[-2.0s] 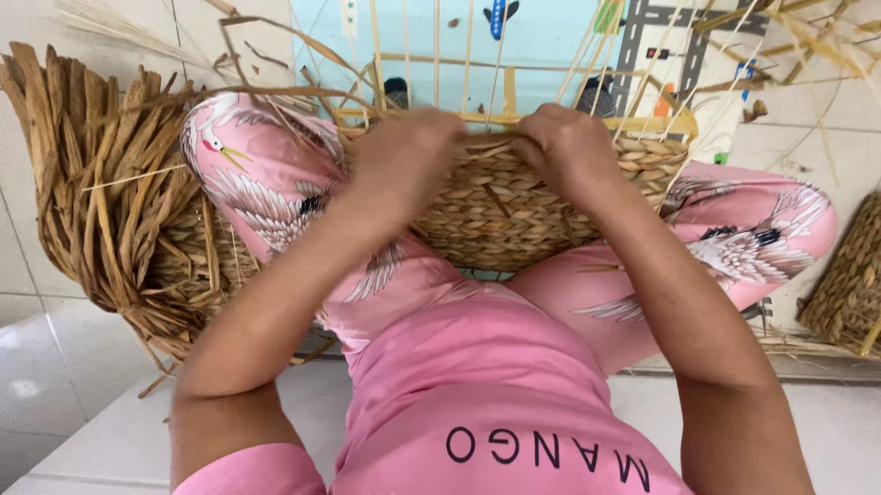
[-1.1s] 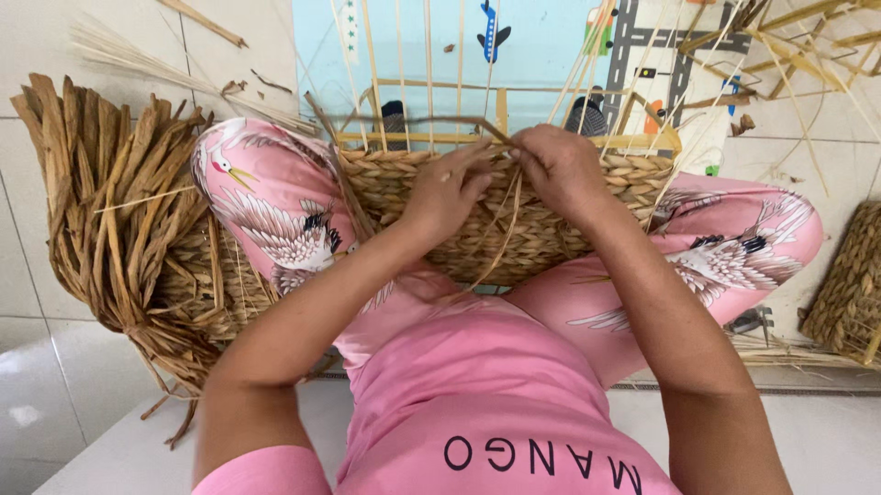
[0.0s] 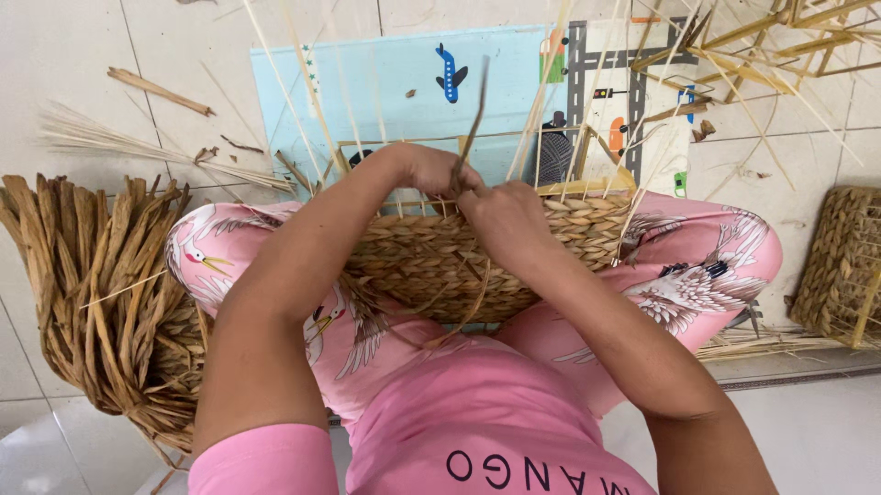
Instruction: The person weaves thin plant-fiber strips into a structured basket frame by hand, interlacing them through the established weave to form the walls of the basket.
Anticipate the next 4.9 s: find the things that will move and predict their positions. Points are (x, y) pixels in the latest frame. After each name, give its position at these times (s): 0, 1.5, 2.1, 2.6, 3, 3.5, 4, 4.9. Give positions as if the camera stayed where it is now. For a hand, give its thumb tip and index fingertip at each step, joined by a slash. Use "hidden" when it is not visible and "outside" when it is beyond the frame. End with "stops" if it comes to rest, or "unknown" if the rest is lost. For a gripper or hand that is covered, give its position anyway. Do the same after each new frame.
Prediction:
dark brown fiber strip: (472, 131) (460, 188) (455, 176) (453, 189) (434, 185) (441, 189) (442, 191) (457, 170)
thin brown fiber strip: (475, 302) (475, 302) (475, 302) (479, 273) (479, 274) (475, 268) (471, 270) (464, 279)
left hand: (461, 203)/(478, 204) (459, 180)/(457, 180) (430, 180)/(429, 178) (440, 184)/(440, 177) (422, 173)/(421, 174) (447, 191)/(447, 191) (453, 178)/(450, 194) (281, 157)/(257, 142)
right hand: (484, 215)/(480, 213) (476, 215)/(486, 210) (506, 206)/(510, 191) (485, 203)/(490, 197) (477, 201)/(489, 200) (483, 196)/(490, 187) (474, 201)/(462, 191) (457, 212)/(451, 199)

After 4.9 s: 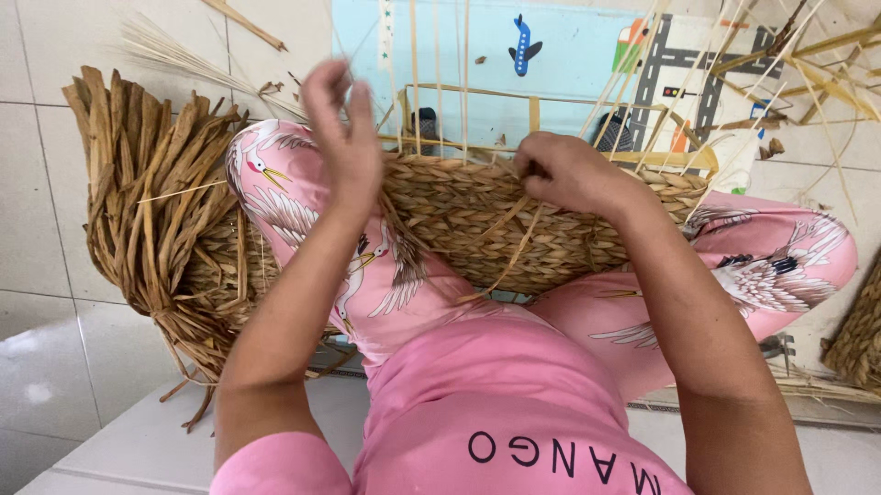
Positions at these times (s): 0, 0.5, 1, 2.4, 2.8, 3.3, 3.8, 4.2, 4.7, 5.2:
partly woven basket: (534, 206) (556, 197) (561, 197) (552, 202) stops
dark brown fiber strip: (533, 139) (544, 128) (610, 183) (515, 192) (524, 198) (489, 213) (517, 198) (485, 173) (513, 159) (471, 134)
thin brown fiber strip: (520, 247) (573, 219) hidden hidden (550, 196) (513, 181) (511, 226) (498, 170) hidden hidden
left hand: (372, 87)/(350, 69) (445, 166)/(416, 124) (548, 207)/(568, 174) (494, 200)/(494, 218) (540, 159)/(546, 136) (497, 196)/(482, 149) (502, 162)/(505, 153) (515, 204)/(516, 172) (496, 161)/(496, 156) (520, 153)/(527, 140)
right hand: (529, 179)/(524, 164) (595, 140)/(595, 151) (556, 230)/(554, 225) (552, 159)/(549, 148) (560, 166)/(555, 156) (538, 164)/(550, 156) (547, 160)/(543, 153) (553, 148)/(547, 142) (518, 172)/(529, 163) (541, 165)/(550, 159)

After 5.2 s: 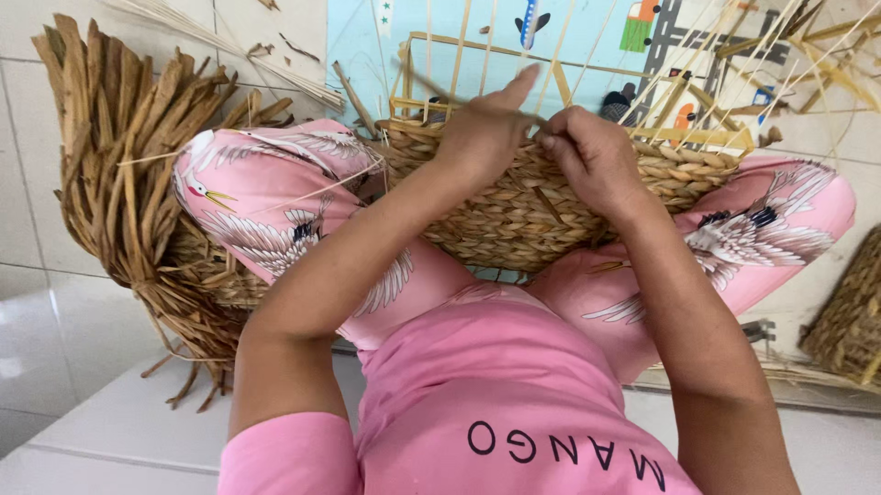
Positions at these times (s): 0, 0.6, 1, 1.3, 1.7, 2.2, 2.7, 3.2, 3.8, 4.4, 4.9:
partly woven basket: (548, 182) (547, 192) (553, 172) (554, 163) (554, 161) (548, 173) (548, 173) (571, 186) (563, 185) stops
dark brown fiber strip: (475, 106) (503, 156) (498, 129) (498, 129) (498, 129) (498, 129) hidden hidden hidden hidden hidden
wide golden fiber strip: hidden hidden hidden hidden (263, 228) (130, 266) (483, 151) (528, 144) (519, 152) (410, 152) (412, 152)
left hand: (528, 127)/(536, 113) (488, 150)/(490, 135) (285, 128)/(274, 123) (222, 227)/(226, 225) (266, 236)/(267, 236) (193, 248)/(190, 218) (315, 174)/(328, 159) (513, 165)/(521, 115) (507, 140)/(511, 134) (507, 171)/(512, 142) (510, 160)/(511, 151)
right hand: (548, 141)/(557, 134) (531, 148)/(527, 143) (580, 118)/(577, 106) (641, 113)/(638, 91) (648, 137)/(642, 132) (534, 179)/(526, 169) (664, 131)/(667, 144) (567, 144)/(562, 131) (539, 155)/(544, 150) (542, 115)/(546, 114) (543, 113)/(549, 114)

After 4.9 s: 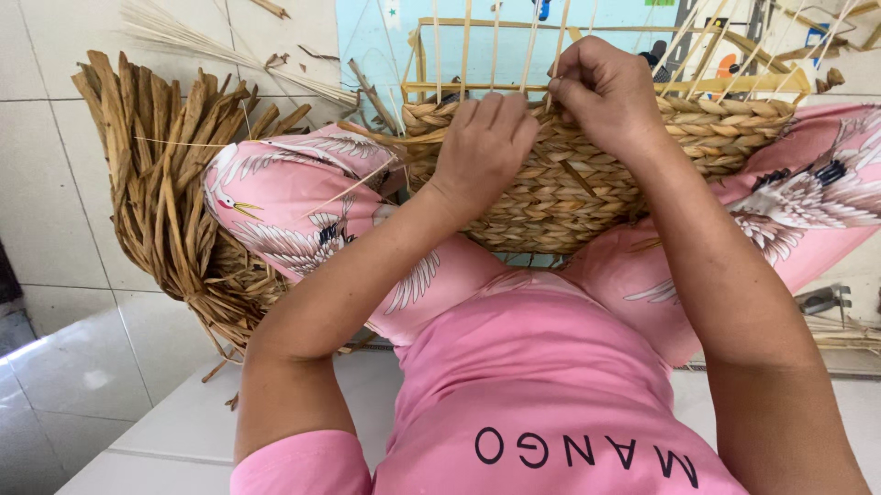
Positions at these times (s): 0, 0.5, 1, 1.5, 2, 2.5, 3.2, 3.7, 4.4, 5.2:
wide golden fiber strip: (420, 138) (533, 100) (483, 95) (478, 63) (386, 121) (503, 121) (496, 119) (502, 118) (450, 72) (353, 115)
left hand: (521, 135)/(521, 125) (515, 91)/(510, 81) (442, 90)/(424, 73) (519, 84)/(521, 63) (494, 107)/(490, 79) (483, 132)/(484, 118) (484, 128)/(470, 111) (483, 120)/(489, 105) (484, 132)/(490, 109) (455, 114)/(443, 60)
right hand: (555, 80)/(561, 80) (555, 79)/(561, 80) (522, 110)/(527, 98) (535, 112)/(544, 99) (519, 112)/(516, 106) (521, 91)/(520, 87) (531, 82)/(540, 79) (524, 87)/(532, 86) (507, 105)/(514, 94) (493, 113)/(493, 105)

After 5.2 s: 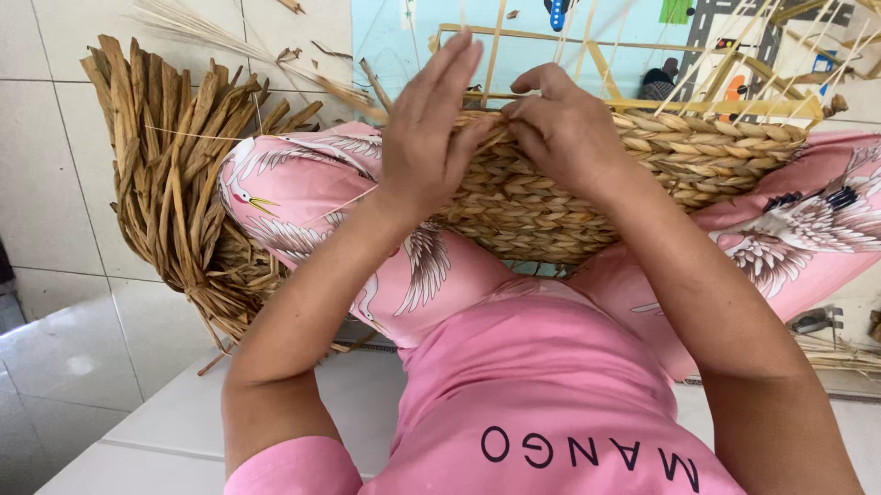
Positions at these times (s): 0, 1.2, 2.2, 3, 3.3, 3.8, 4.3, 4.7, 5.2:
wide golden fiber strip: (379, 113) (465, 117) (431, 100) (475, 142) (471, 141) (472, 108) (426, 87) (443, 81) (384, 117)
left hand: (482, 118)/(474, 64) (449, 105)/(430, 93) (451, 121)/(475, 116) (457, 160)/(452, 137) (458, 162)/(449, 137) (450, 99)/(454, 86) (433, 117)/(432, 113) (456, 129)/(456, 121) (428, 125)/(451, 135)
right hand: (514, 118)/(515, 111) (488, 111)/(490, 97) (490, 115)/(489, 105) (496, 92)/(491, 88) (497, 94)/(492, 89) (499, 92)/(502, 84) (473, 118)/(476, 104) (483, 117)/(485, 107) (473, 108)/(477, 99)

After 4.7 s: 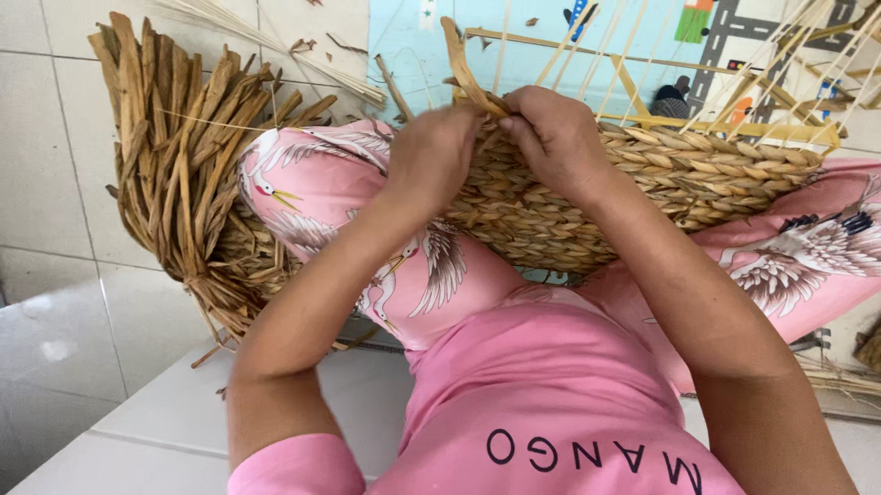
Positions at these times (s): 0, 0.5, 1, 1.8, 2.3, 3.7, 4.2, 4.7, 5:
wide golden fiber strip: (468, 80) (405, 112) (293, 51) (472, 114) (349, 126) (394, 95) (423, 146) (432, 134) (469, 152)
left hand: (475, 129)/(476, 121) (450, 123)/(471, 135) (427, 90)/(377, 30) (457, 130)/(451, 115) (447, 104)/(439, 99) (454, 107)/(454, 94) (466, 100)/(455, 78) (458, 92)/(460, 84) (457, 97)/(461, 100)
right hand: (505, 118)/(508, 109) (494, 109)/(499, 101) (490, 117)/(494, 112) (499, 93)/(497, 92) (500, 94)/(506, 88) (471, 105)/(472, 95) (475, 109)/(471, 104) stops

